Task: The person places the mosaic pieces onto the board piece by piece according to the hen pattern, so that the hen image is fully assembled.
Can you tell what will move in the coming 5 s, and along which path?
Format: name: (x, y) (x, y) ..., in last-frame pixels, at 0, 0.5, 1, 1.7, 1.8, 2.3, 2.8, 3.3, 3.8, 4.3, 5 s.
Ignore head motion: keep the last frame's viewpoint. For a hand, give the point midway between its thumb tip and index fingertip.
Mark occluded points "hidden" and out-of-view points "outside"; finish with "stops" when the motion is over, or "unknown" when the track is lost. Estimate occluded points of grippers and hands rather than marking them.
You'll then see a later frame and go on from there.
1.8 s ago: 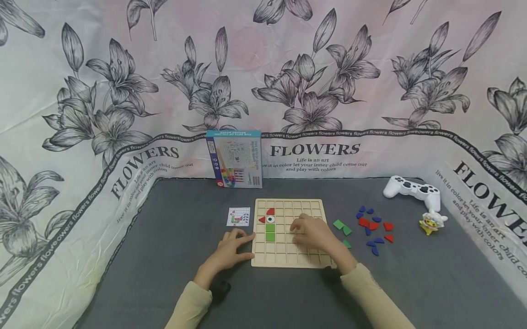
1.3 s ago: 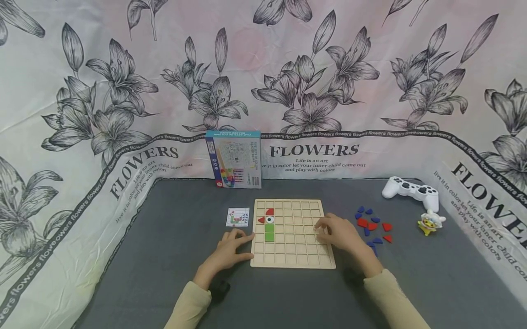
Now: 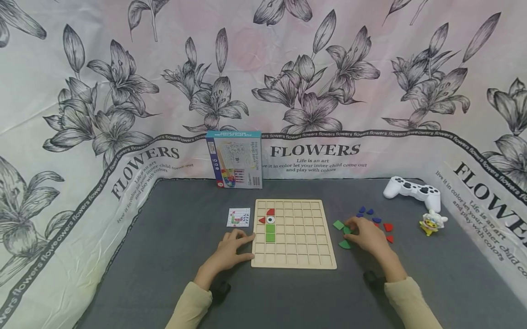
green quarter-circle tile: (346, 230) (339, 232) (318, 239) (286, 247) (282, 247) (270, 246) stops
right hand: (347, 231) (341, 233) (320, 239) (288, 246) (284, 246) (273, 247) (275, 247) (294, 241) (319, 230) (335, 225) (342, 226)

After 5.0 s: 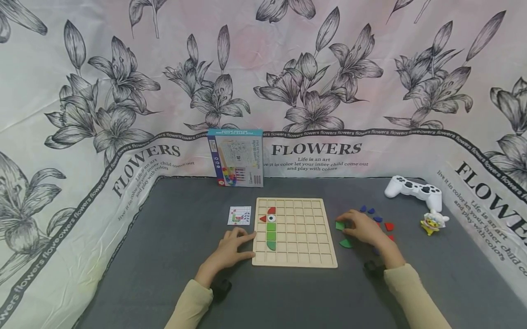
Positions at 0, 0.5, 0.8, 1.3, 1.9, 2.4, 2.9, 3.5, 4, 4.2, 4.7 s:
green square tile: (340, 226) (327, 225) (312, 231) (293, 240) (282, 246) stops
right hand: (343, 225) (330, 225) (315, 231) (296, 240) (286, 245) (290, 245) (310, 246) (338, 244) (347, 243) (347, 243) (339, 241)

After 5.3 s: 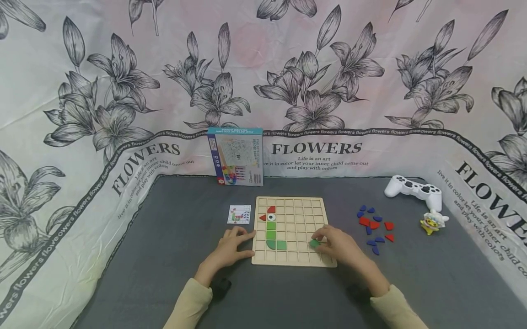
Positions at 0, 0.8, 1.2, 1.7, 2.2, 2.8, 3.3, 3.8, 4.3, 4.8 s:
green quarter-circle tile: (315, 244) (295, 245) stops
right hand: (318, 243) (298, 245) (298, 245) (294, 243) (298, 242) (326, 239) (358, 238) (388, 239) (395, 239) (392, 238)

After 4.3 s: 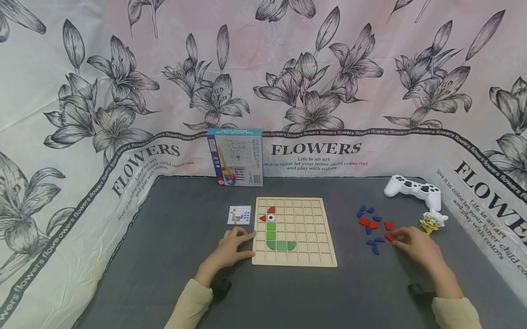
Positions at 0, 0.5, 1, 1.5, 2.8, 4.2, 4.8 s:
red triangle tile: (390, 238) (388, 237) (367, 234) (337, 237) (285, 253) (282, 258) (282, 258)
right hand: (395, 239) (392, 238) (370, 235) (341, 237) (290, 252) (301, 248) (328, 235)

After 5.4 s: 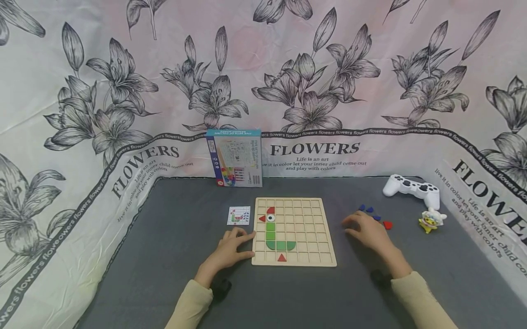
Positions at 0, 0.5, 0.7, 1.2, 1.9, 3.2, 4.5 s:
red quarter-circle tile: (372, 223) (372, 223) (371, 222) (371, 224) (370, 223) (320, 224) (285, 232)
right hand: (347, 226) (361, 223) (368, 223) (374, 224) (371, 223) (322, 225) (290, 232)

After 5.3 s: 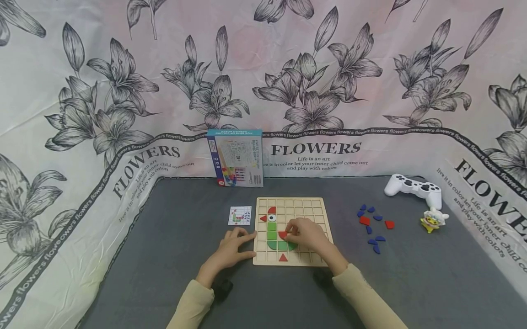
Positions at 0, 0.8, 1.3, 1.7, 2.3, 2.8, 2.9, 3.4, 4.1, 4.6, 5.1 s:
red quarter-circle tile: (365, 220) (365, 220) (365, 220) (365, 220) (365, 219) (364, 220) (364, 221) (359, 218) (328, 224) (307, 230) (295, 233)
right hand: (289, 235) (294, 233) (321, 226) (341, 223) (364, 219) (365, 220) (364, 220) (360, 218) (329, 224) (308, 231) (296, 234)

